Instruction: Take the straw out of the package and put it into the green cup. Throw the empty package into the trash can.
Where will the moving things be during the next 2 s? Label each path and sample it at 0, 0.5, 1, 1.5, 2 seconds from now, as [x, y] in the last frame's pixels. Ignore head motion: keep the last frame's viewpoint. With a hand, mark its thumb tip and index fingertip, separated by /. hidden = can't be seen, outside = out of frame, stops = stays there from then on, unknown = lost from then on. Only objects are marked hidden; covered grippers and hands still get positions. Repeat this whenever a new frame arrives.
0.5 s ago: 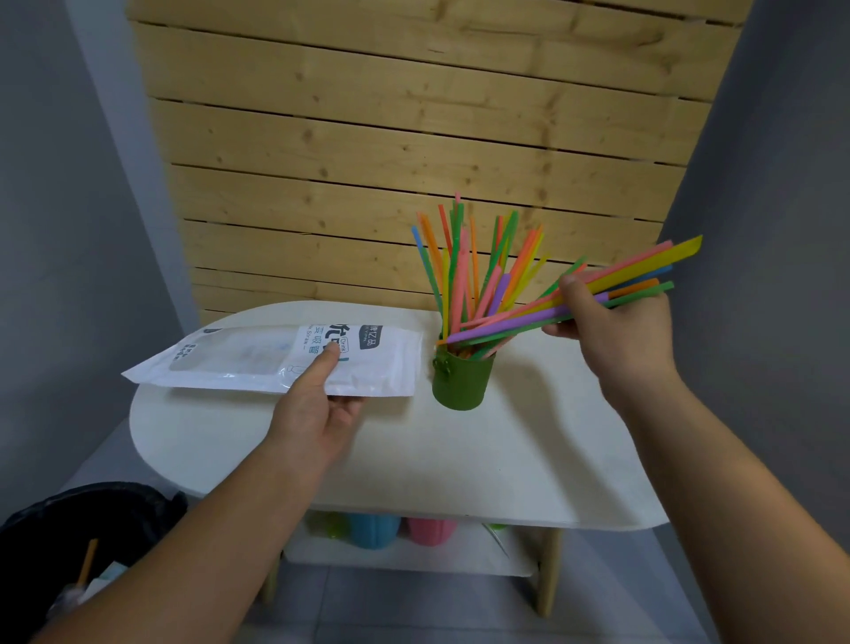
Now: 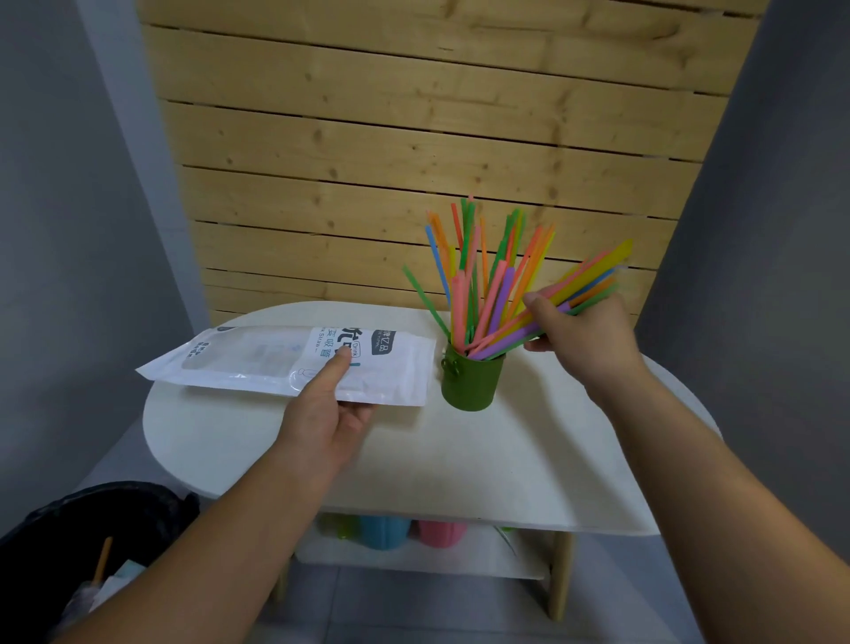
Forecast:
white plastic straw package: [295, 363] [293, 358] [295, 346] [290, 390] [37, 590]
bunch of colorful straws: [555, 301] [531, 302] [531, 312] stops
left hand: [359, 347]/[353, 336] [358, 345]/[352, 330] [364, 352]/[356, 330] [335, 390]/[342, 375] [49, 585]/[87, 583]
right hand: [530, 293]/[529, 301] [498, 299]/[502, 305] [507, 346]/[540, 351] [413, 382]/[395, 394] [196, 505]/[186, 535]

